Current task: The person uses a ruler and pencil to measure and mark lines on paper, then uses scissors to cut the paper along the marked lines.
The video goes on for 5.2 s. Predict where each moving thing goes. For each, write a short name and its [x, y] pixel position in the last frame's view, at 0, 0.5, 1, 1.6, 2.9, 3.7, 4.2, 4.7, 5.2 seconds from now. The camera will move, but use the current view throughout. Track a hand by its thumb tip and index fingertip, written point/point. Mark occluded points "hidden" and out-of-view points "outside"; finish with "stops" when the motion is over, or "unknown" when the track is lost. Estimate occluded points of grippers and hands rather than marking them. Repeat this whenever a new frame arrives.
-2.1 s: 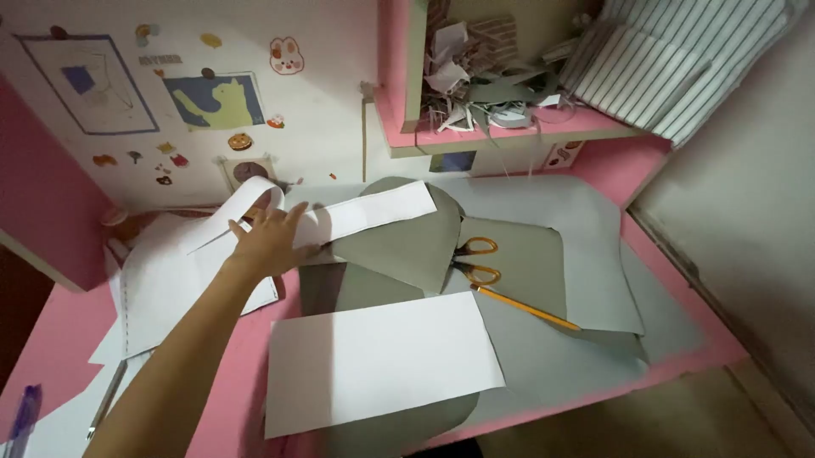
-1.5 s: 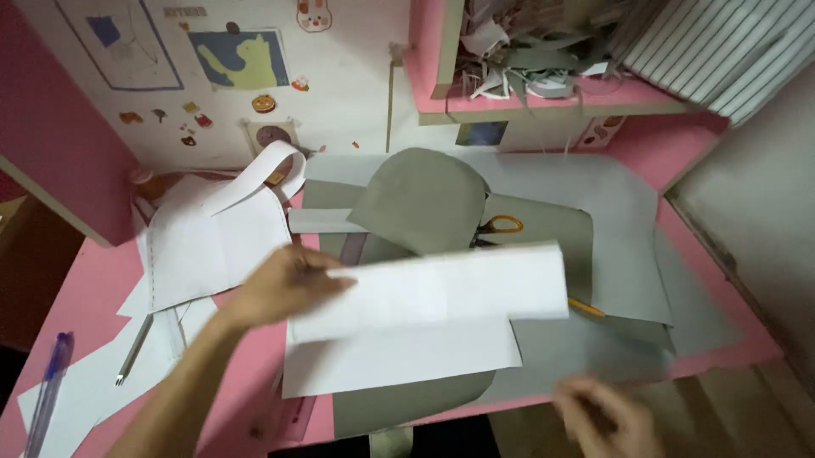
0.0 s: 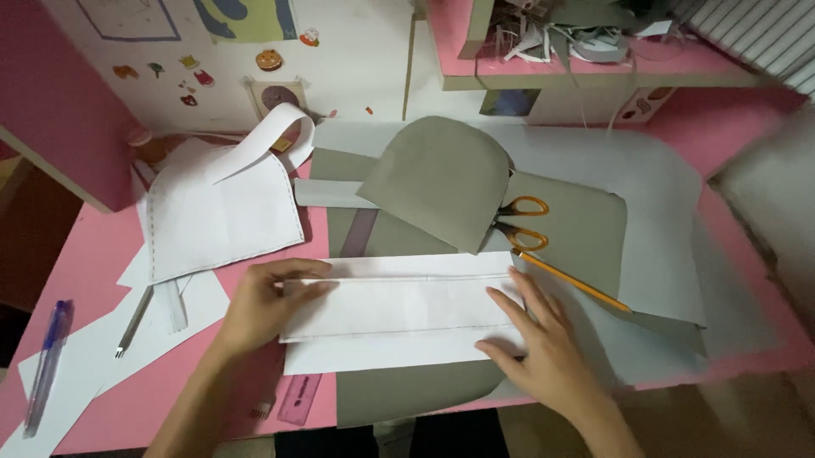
white paper strip with dashed border: [402, 307] [293, 257] [271, 252] [271, 252] [269, 256] [267, 256] [277, 264] stops
plain white rectangular paper sheet: [401, 349] [401, 349] [401, 349] [418, 326] [415, 304] stops
translucent pink ruler: [304, 387] [304, 387] [304, 387] [199, 457] [411, 234] [418, 244] stops
left hand: [327, 286]/[328, 275] [199, 257]/[191, 239] [323, 377]/[288, 360] outside/[151, 450] [363, 213]/[351, 178] [324, 179]/[320, 200] [339, 188]/[334, 205] stops
right hand: [480, 348]/[489, 293] [445, 329]/[438, 278] [500, 322]/[498, 277] [496, 331]/[498, 288] [406, 226]/[390, 239] [407, 248]/[426, 252] [422, 261]/[415, 237] [423, 264]/[415, 242] [419, 263]/[414, 247]

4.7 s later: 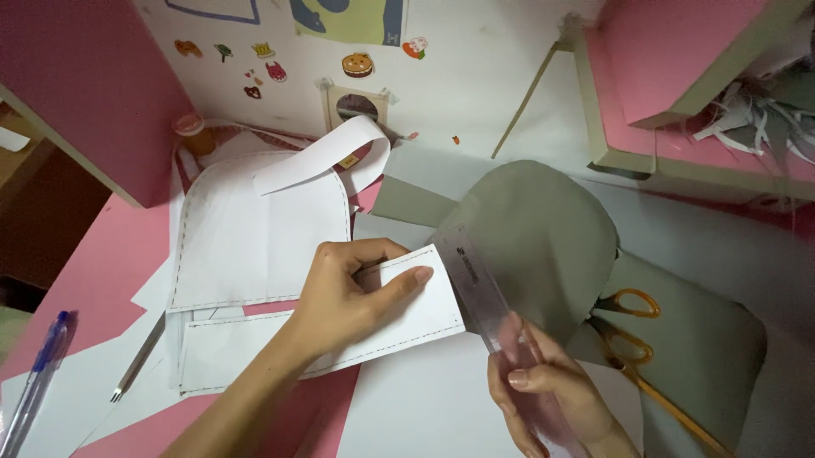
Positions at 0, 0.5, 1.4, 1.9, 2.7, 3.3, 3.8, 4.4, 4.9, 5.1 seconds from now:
white paper strip with dashed border: [326, 331] [326, 332] [319, 328] [305, 321] [270, 314] stops
translucent pink ruler: [507, 343] [505, 345] [499, 348] [499, 355] [455, 401] outside outside outside outside outside
orange pencil: [681, 416] [681, 416] [681, 416] [681, 416] [681, 416] [681, 416] [685, 418] [743, 381] [715, 386] [713, 395]
left hand: [429, 270]/[416, 291] [426, 268]/[413, 288] [424, 266]/[412, 283] [408, 254]/[391, 267] [452, 293]/[458, 278] outside/[576, 399] outside/[587, 439] outside/[588, 410] outside/[584, 397] outside/[588, 397]
right hand: [511, 382]/[505, 349] [506, 381]/[505, 358] [487, 370]/[483, 348] [488, 367]/[480, 343] [577, 396]/[585, 366] outside/[557, 450] [675, 427]/[681, 414] [781, 357]/[661, 353] [654, 344]/[638, 385] [636, 352]/[628, 376]

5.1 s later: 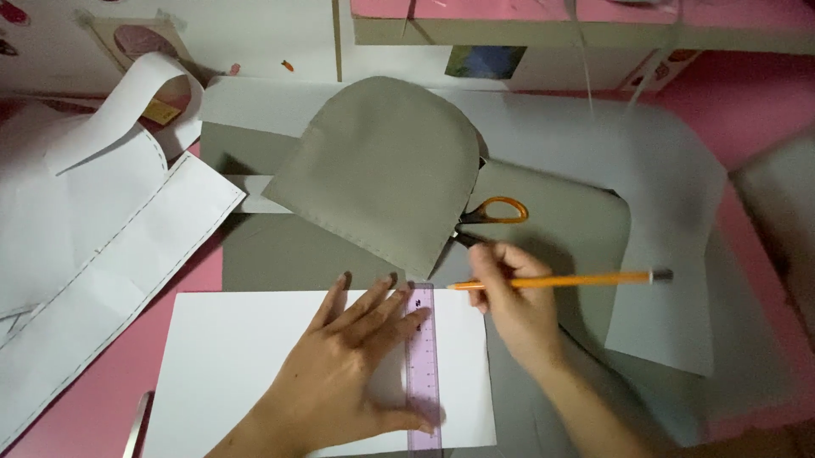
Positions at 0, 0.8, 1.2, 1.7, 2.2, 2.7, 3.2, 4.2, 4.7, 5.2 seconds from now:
translucent pink ruler: [423, 382] [422, 384] [422, 388] [422, 390] [420, 401] [286, 428] [232, 435] [217, 410] [225, 394] [229, 385]
orange pencil: [560, 280] [527, 298] [520, 305] [518, 311] [530, 279] [532, 274] [466, 310] [392, 301] stops
left hand: [435, 432]/[426, 311] [429, 443]/[420, 310] [431, 447]/[422, 308] [431, 442]/[422, 308] [426, 450]/[418, 310] outside/[288, 319] outside/[237, 328] outside/[233, 316] outside/[238, 316] [225, 457]/[241, 320]
right hand: [476, 254]/[474, 281] [442, 305]/[479, 325] [434, 319]/[475, 334] [434, 324]/[478, 340] [453, 308]/[484, 326] [451, 288]/[479, 320] [352, 270]/[339, 297] [280, 270]/[291, 288] [281, 266]/[291, 282] [285, 267]/[295, 282]

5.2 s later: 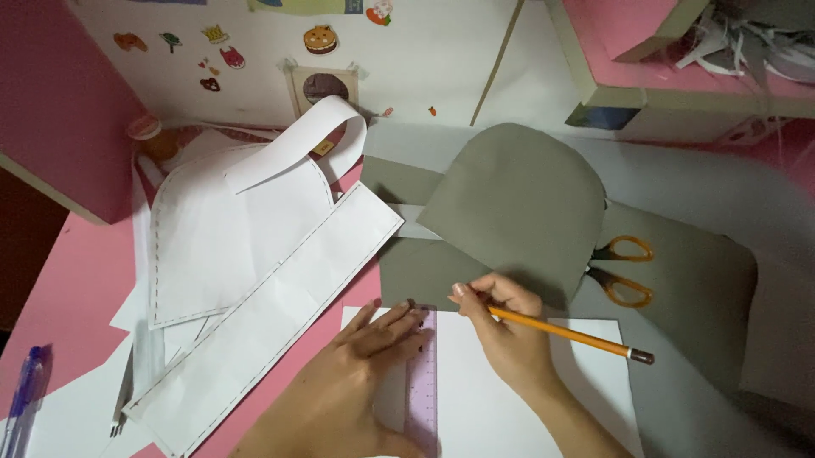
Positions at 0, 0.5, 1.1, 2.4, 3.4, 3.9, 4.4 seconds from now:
translucent pink ruler: [422, 394] [422, 391] [421, 394] [420, 435] outside outside [674, 457]
orange pencil: [553, 329] [548, 330] [548, 331] [529, 376] [806, 391] [800, 380] [788, 379]
left hand: outside/[427, 335] [426, 453]/[428, 334] outside/[423, 328] outside/[428, 336] outside/[596, 377] outside/[655, 365] outside/[652, 352]
right hand: [460, 289]/[463, 303] [458, 291]/[459, 308] [456, 292]/[457, 309] [439, 357]/[477, 389] [704, 333]/[686, 375] [720, 321]/[694, 339] [672, 318]/[686, 333]

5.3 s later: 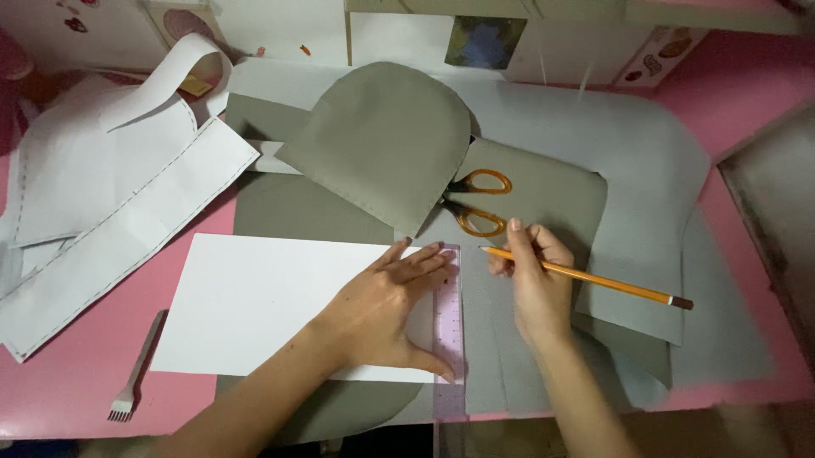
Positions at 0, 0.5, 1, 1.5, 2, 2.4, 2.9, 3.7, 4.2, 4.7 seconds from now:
plain white rectangular paper sheet: [313, 307] [313, 307] [313, 307] [313, 307] [313, 307] [313, 307] [321, 312] [329, 303] stops
translucent pink ruler: [450, 349] [449, 353] [446, 357] [446, 360] [423, 376] [263, 381] [140, 371] [105, 340] [130, 306] [131, 300]
orange pencil: [586, 276] [572, 299] [552, 285] [536, 316] [582, 288] [556, 297] [302, 343] [282, 239] [295, 209] [298, 201]
left hand: [449, 384]/[453, 264] [451, 384]/[452, 260] [455, 385]/[451, 274] [455, 388]/[449, 278] [429, 401]/[430, 284] [269, 392]/[273, 279] [150, 375]/[160, 270] [105, 376]/[128, 246] [131, 363]/[140, 236] [131, 363]/[141, 231]
right hand: [514, 224]/[513, 255] [477, 257]/[498, 282] [474, 269]/[495, 308] [467, 276]/[494, 314] [503, 241]/[504, 284] [472, 252]/[469, 289] [260, 315]/[284, 264] [236, 176]/[236, 195] [272, 172]/[255, 207] [286, 162]/[263, 190]

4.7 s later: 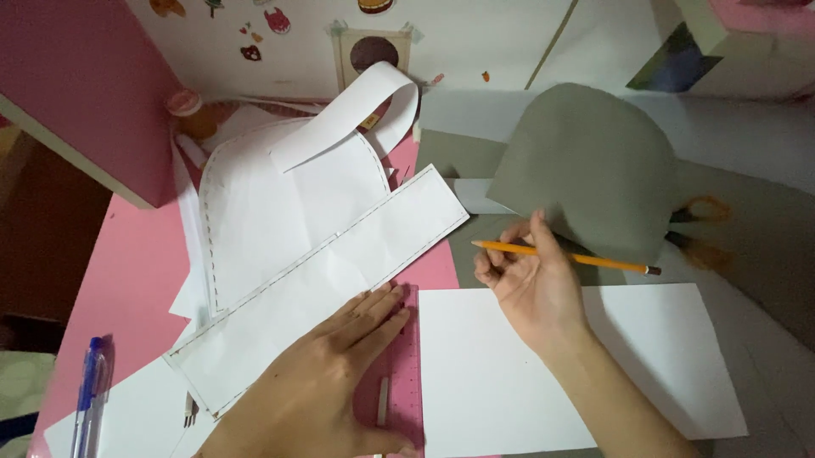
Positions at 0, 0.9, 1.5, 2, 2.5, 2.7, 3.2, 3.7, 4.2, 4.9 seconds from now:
plain white rectangular paper sheet: [570, 368] [570, 368] [570, 368] [570, 368] [570, 368] [570, 368] [570, 368] [565, 360] [575, 371] [633, 369]
translucent pink ruler: [406, 382] [404, 381] [405, 384] [404, 386] [403, 390] [403, 391] [403, 401] outside outside outside
orange pencil: [565, 257] [556, 254] [558, 254] [534, 295] [513, 309] [513, 308] [497, 336] [608, 368] [616, 375] [810, 338]
left hand: [415, 455]/[406, 301] [416, 443]/[409, 303] [416, 444]/[408, 304] [413, 442]/[403, 300] [416, 444]/[403, 303] [415, 445]/[404, 301] [413, 451]/[405, 303] [408, 409]/[422, 366] outside outside
right hand: [538, 212]/[513, 243] [522, 211]/[502, 244] [524, 209]/[501, 240] [438, 329]/[477, 330] [425, 323]/[472, 335] [424, 324]/[472, 335] [417, 327]/[456, 350] [536, 375]/[568, 324] [559, 395]/[612, 336] [683, 323]/[725, 312]

